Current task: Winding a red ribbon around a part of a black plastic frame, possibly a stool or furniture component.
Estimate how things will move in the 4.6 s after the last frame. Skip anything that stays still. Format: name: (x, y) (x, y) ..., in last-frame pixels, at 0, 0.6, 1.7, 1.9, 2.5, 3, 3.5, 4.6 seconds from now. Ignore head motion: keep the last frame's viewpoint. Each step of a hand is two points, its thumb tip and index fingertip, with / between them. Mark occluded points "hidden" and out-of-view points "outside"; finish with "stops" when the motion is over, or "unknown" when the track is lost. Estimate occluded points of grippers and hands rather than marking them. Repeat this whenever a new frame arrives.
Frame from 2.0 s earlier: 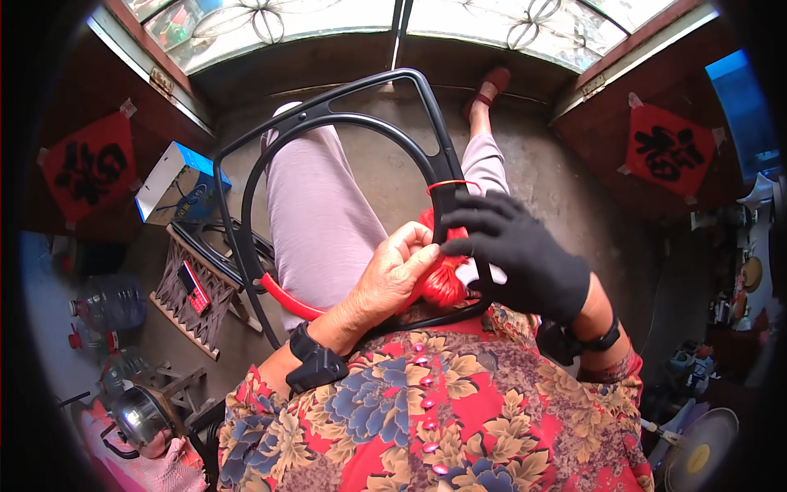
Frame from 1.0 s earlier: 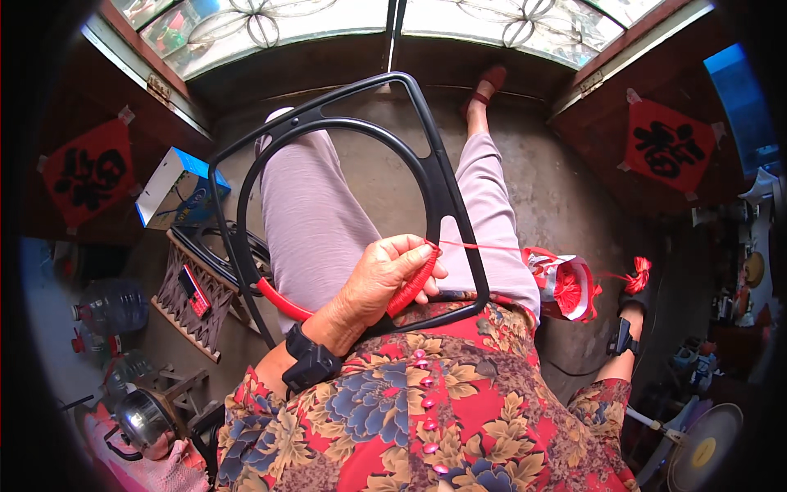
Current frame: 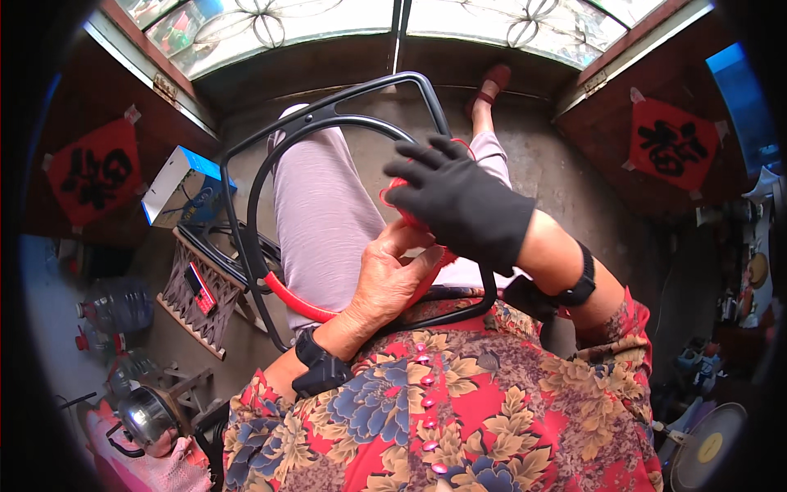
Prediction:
bundle of red ribbon: (403, 203) (592, 246) (392, 181) (399, 196) (489, 238) (529, 184) (382, 168) (628, 249)
left hand: (437, 250)/(431, 241) (434, 238)/(440, 248) (437, 248)/(440, 237) (433, 241)/(432, 235) (439, 250)/(445, 250) (435, 239)/(441, 242) (435, 245)/(436, 235) (428, 238)/(435, 245)
right hand: (422, 221)/(406, 199) (604, 237)/(577, 225) (426, 193)/(411, 174) (424, 194)/(410, 179) (485, 258)/(479, 244) (516, 204)/(518, 184) (409, 214)/(400, 204) (637, 251)/(623, 235)

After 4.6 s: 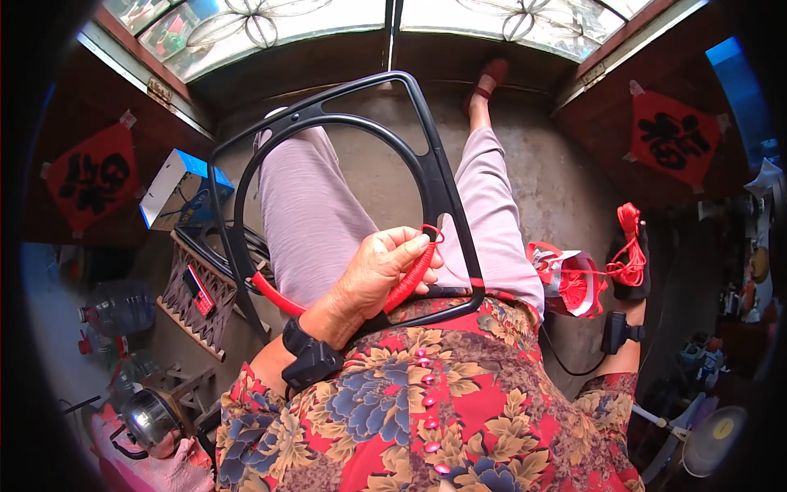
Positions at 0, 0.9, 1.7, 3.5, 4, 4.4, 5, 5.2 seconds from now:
bundle of red ribbon: (630, 246) (401, 174) (431, 282) (420, 278) (644, 236) (623, 214) (396, 202) (429, 265)
left hand: (423, 237)/(429, 245) (422, 243)/(418, 231) (423, 230)/(435, 235) (424, 231)/(433, 236) (422, 235)/(428, 241) (423, 234)/(427, 235) (424, 240)/(421, 237) (424, 234)/(430, 236)
right hand: (638, 248)/(624, 232) (445, 189)/(428, 165) (464, 279)/(434, 261) (454, 283)/(432, 246) (637, 258)/(623, 237) (628, 218)/(628, 203) (425, 213)/(401, 186) (465, 262)/(436, 240)

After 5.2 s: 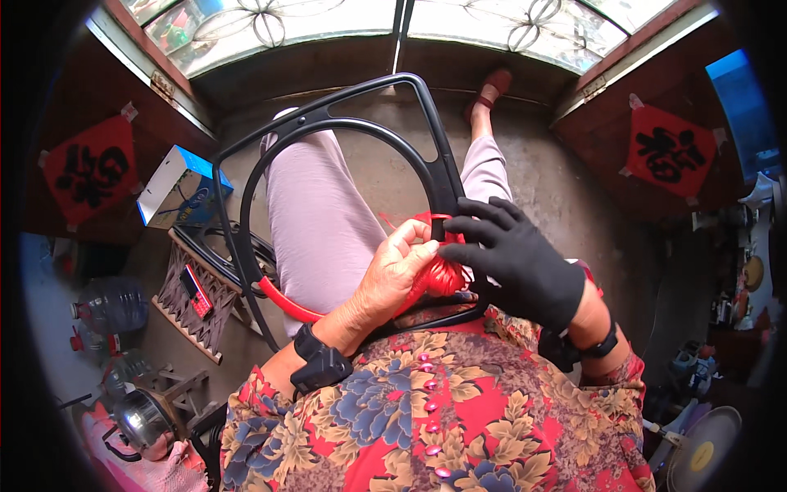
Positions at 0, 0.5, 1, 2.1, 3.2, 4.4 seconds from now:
bundle of red ribbon: (441, 271) (604, 243) (662, 237) (442, 263) (626, 235) (474, 263)
right hand: (476, 268)/(450, 246) (599, 271)/(612, 230) (652, 255)/(658, 236) (476, 264)/(460, 230) (645, 235)/(631, 216) (476, 279)/(466, 247)

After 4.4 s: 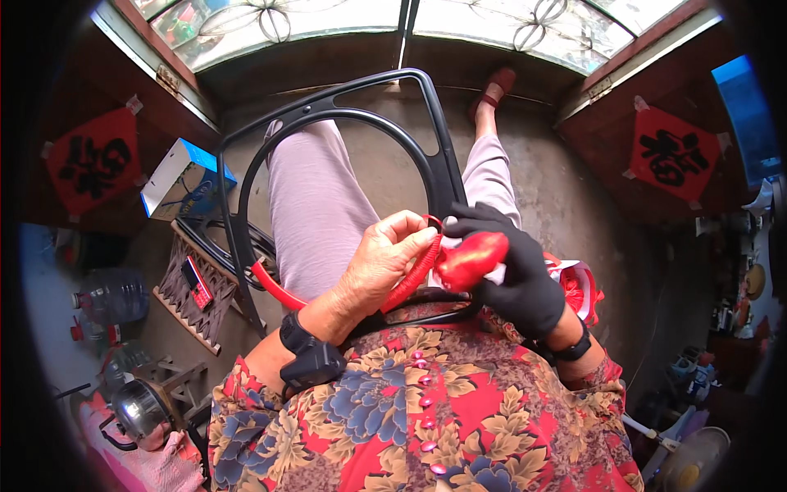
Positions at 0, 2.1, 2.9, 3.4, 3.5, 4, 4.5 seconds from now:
bundle of red ribbon: (471, 260) (630, 252) (392, 186) (444, 270) (491, 252) (609, 244) (535, 144)
left hand: (426, 225)/(430, 227) (434, 237)/(442, 241) (439, 237)/(435, 228) (431, 226)/(439, 230) (429, 227)/(439, 232) (434, 245)/(444, 252) (436, 237)/(439, 238)
right hand: (473, 276)/(463, 242) (609, 263)/(621, 236) (416, 214)/(405, 200) (467, 271)/(454, 239) (495, 265)/(486, 232) (602, 261)/(606, 231) (549, 164)/(552, 133)

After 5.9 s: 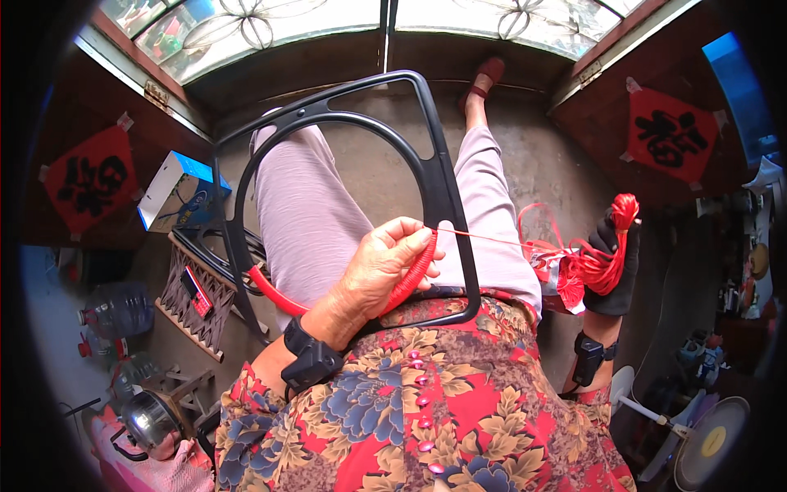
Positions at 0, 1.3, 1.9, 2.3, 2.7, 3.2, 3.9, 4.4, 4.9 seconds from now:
bundle of red ribbon: (611, 244) (465, 249) (624, 209) (391, 185) (411, 234) (535, 254) (551, 114) (394, 242) (540, 283)
right hand: (634, 226)/(613, 216) (473, 267)/(465, 232) (612, 229)/(612, 202) (422, 193)/(413, 171) (447, 211)/(425, 166) (551, 242)/(516, 212) (548, 154)/(567, 109) (438, 212)/(414, 180) (560, 263)/(529, 231)

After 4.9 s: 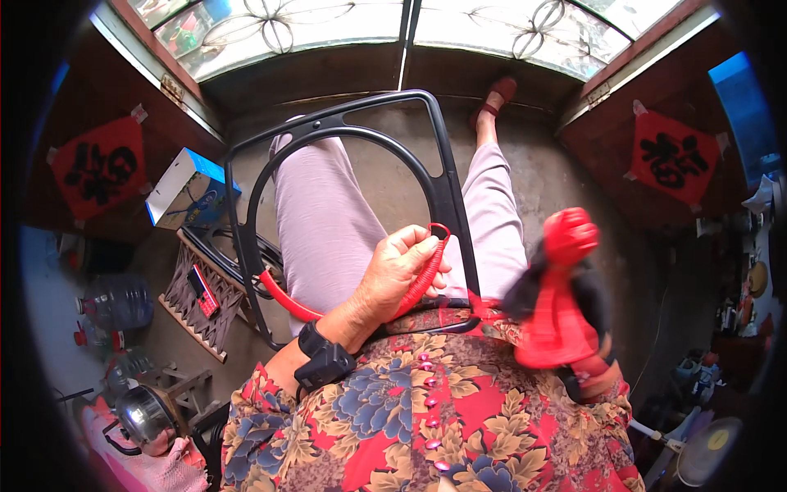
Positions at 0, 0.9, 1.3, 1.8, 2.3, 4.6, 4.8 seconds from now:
black plastic frame with inner ring: (352, 219) (351, 222) (342, 210) (326, 218) (332, 217) (328, 211) (329, 205)
bundle of red ribbon: (561, 289) (414, 139) (404, 204) (490, 291) (429, 263) (527, 240) (547, 221)
left hand: (434, 238)/(438, 245) (435, 241)/(441, 250) (419, 232)/(427, 231) (364, 179)/(378, 186) (325, 247)/(329, 264) (391, 227)/(396, 231) (395, 229)/(399, 236)
right hand: (568, 276)/(540, 246) (447, 103)/(456, 81) (429, 216)/(416, 213) (469, 277)/(463, 265) (480, 242)/(459, 236) (561, 240)/(545, 229) (551, 207)/(539, 200)

